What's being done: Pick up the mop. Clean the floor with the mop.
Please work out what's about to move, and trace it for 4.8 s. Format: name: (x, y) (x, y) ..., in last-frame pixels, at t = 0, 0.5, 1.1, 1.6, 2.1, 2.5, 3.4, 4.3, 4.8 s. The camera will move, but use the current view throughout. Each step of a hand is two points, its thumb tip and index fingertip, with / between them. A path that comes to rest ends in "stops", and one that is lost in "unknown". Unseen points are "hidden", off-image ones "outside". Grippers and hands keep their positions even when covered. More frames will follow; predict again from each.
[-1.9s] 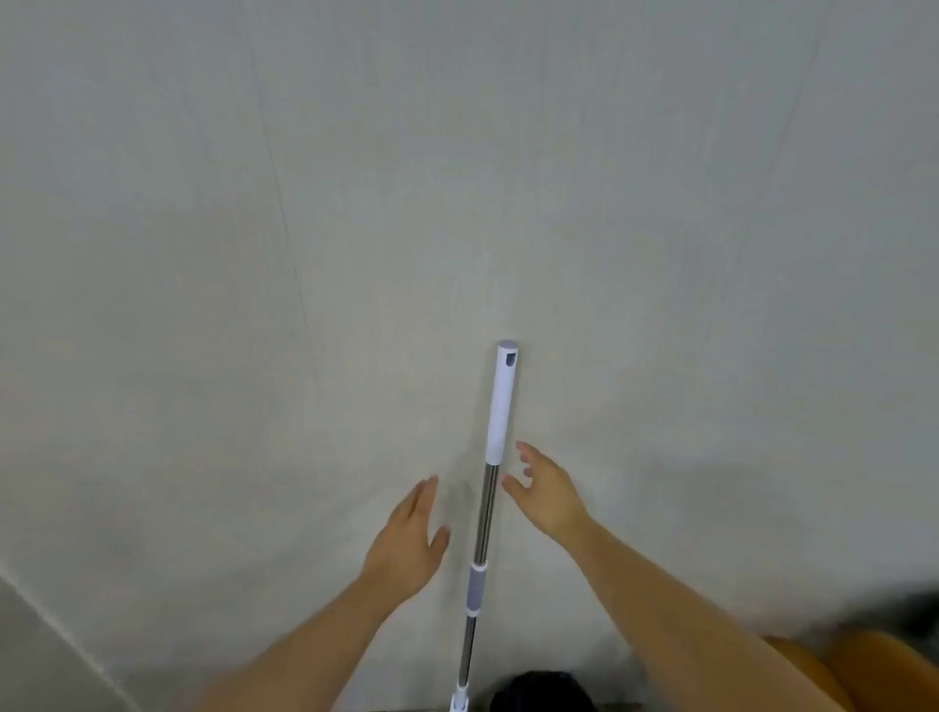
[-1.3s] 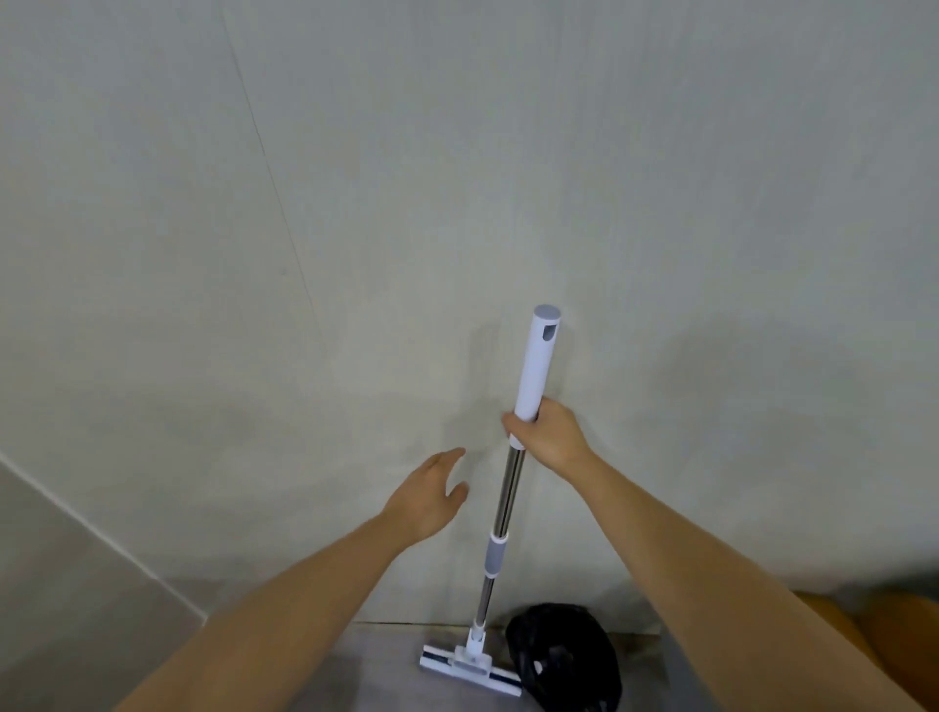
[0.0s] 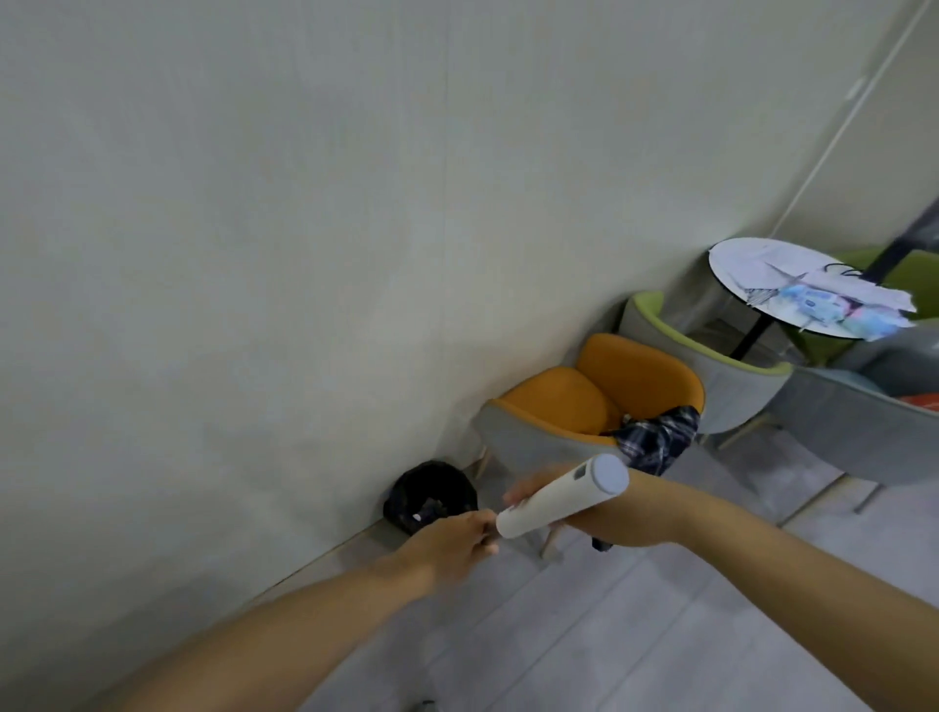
white mop with metal pole: (499, 526) outside outside outside outside outside outside hidden hidden
left hand: (495, 541)/(493, 529) outside outside outside outside outside unknown
right hand: (544, 511)/(508, 495) outside outside outside outside outside unknown

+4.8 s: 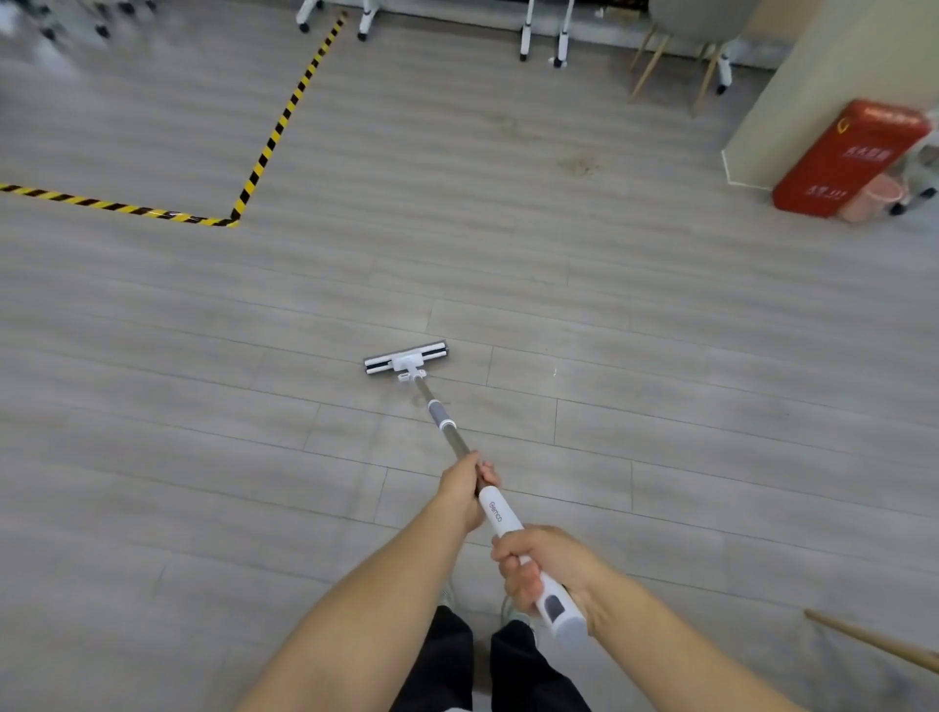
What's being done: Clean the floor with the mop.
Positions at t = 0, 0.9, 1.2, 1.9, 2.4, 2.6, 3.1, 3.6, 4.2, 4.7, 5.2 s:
white mop with metal pole: (442, 415) (507, 376) (526, 409) (512, 441) (470, 438) (433, 432) (392, 359) (412, 196) (362, 102) (369, 111) (390, 108)
left hand: (481, 461)/(481, 466) (523, 431)/(512, 422) (550, 491)/(539, 488) (525, 542)/(525, 548) (499, 612)/(494, 609) (416, 610)/(417, 604) (356, 506)/(361, 497) (410, 293)/(412, 289) (357, 160)/(361, 158) (372, 147)/(377, 155) (397, 156)/(402, 165)
right hand: (492, 565)/(496, 546) (527, 505)/(524, 488) (560, 579)/(565, 541) (538, 558)/(535, 570) (476, 515)/(469, 532) (415, 502)/(419, 515) (368, 437)/(373, 431) (402, 275)/(409, 264) (360, 171)/(363, 161) (367, 160)/(371, 175) (374, 138)/(381, 148)

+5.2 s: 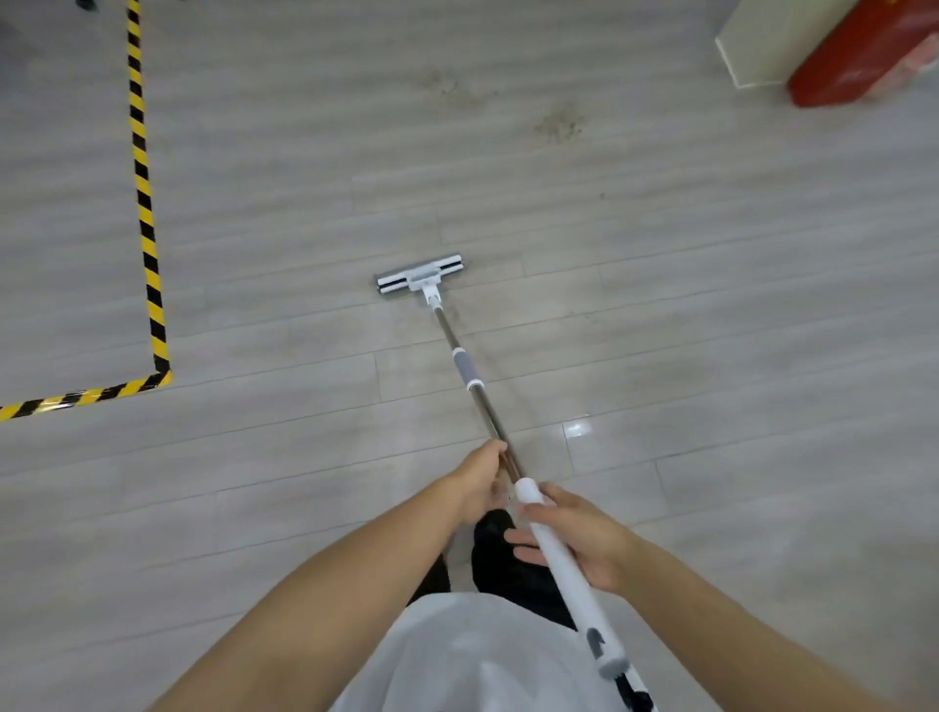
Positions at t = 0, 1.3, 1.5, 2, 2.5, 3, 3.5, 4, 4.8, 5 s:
white mop with metal pole: (467, 368) (251, 151) (213, 93) outside outside outside outside outside outside outside
left hand: (509, 446)/(525, 462) (321, 232)/(315, 227) (284, 181)/(277, 172) (174, 74)/(161, 67) outside outside outside outside outside outside
right hand: (515, 512)/(513, 495) (278, 295)/(285, 287) (238, 222)/(246, 217) (78, 77)/(84, 71) outside outside outside outside outside outside

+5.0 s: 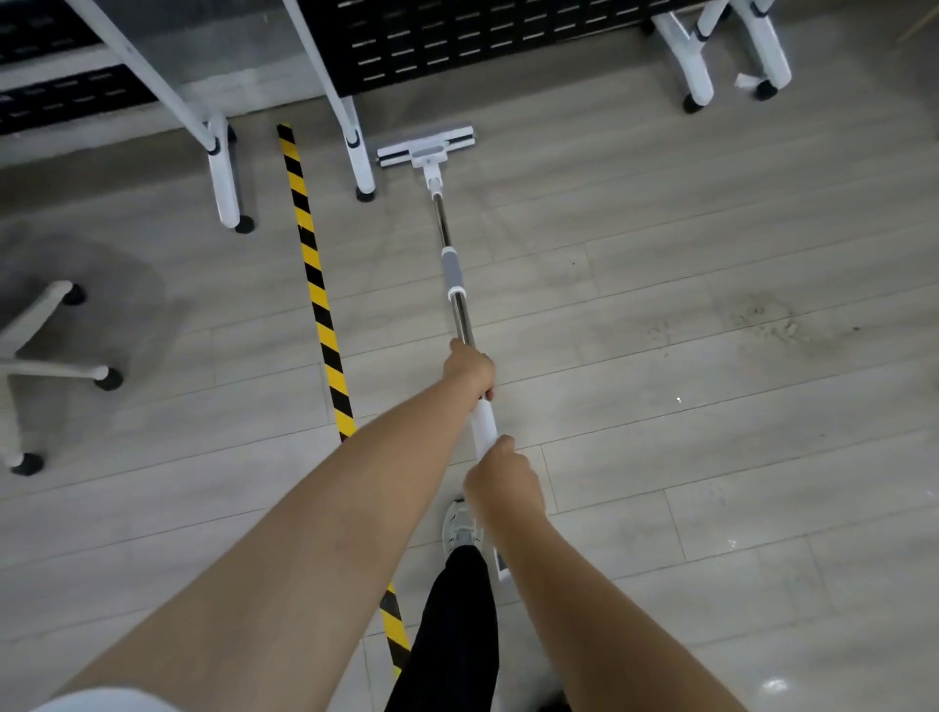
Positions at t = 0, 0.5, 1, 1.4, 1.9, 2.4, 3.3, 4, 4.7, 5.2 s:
white mop with metal pole: (452, 272) (496, 400) (549, 521) (498, 414) (455, 333) (545, 552) outside outside hidden hidden
left hand: (472, 370)/(461, 347) (527, 501)/(489, 452) (587, 637)/(542, 563) (530, 531)/(497, 468) (479, 434)/(452, 382) (574, 639)/(532, 573) outside outside unknown
right hand: (490, 470)/(493, 458) (548, 636)/(550, 625) outside outside/(569, 618) (486, 563)/(498, 490) outside outside outside unknown

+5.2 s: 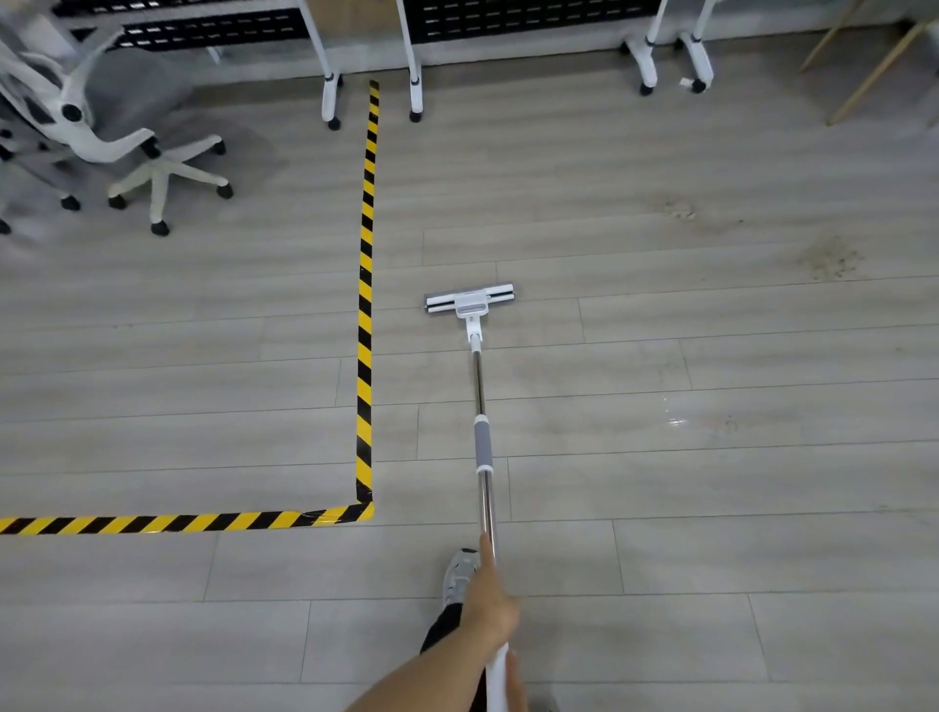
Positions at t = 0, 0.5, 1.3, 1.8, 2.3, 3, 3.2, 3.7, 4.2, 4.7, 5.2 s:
white mop with metal pole: hidden (452, 295) (466, 459) (490, 686) (483, 711) outside (565, 657) (766, 381) (860, 157) (696, 19) outside

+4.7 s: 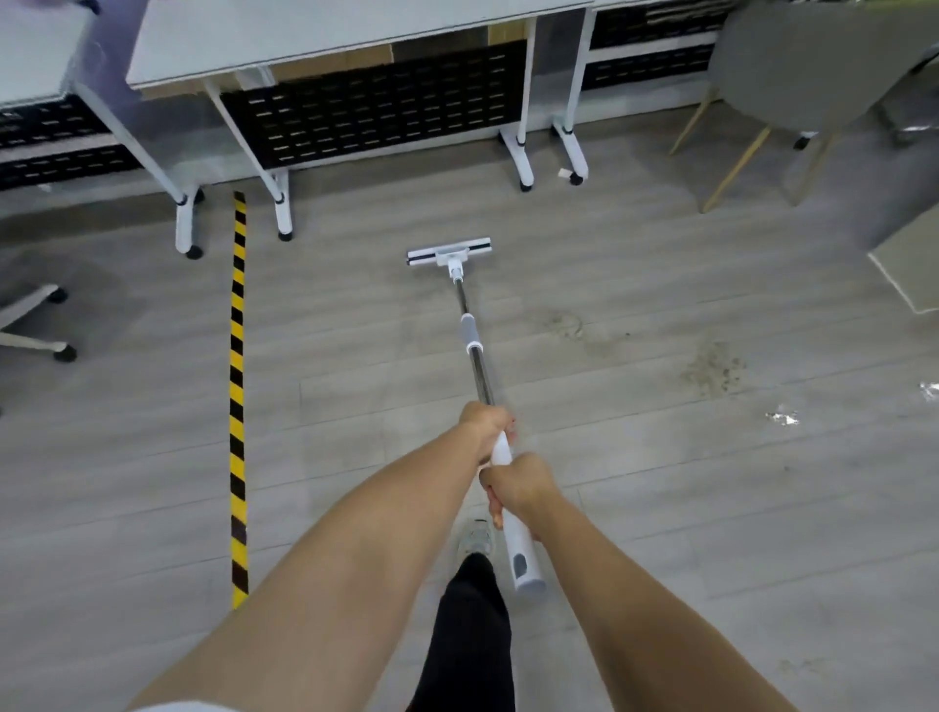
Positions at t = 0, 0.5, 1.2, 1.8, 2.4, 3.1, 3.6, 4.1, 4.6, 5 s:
white mop with metal pole: (469, 332) (413, 216) (402, 240) (409, 377) (409, 572) (382, 396) (385, 409) (423, 607) outside outside
left hand: (504, 432)/(512, 423) (439, 289)/(445, 281) (424, 296)/(420, 298) (433, 454)/(413, 419) (447, 673)/(423, 608) (409, 470)/(395, 433) (410, 482)/(397, 445) (456, 696)/(439, 635) outside outside
right hand: (493, 487)/(489, 488) (430, 306)/(429, 310) (409, 313)/(407, 318) (417, 479)/(412, 482) outside (385, 508)/(382, 507) (393, 520)/(389, 517) outside outside outside

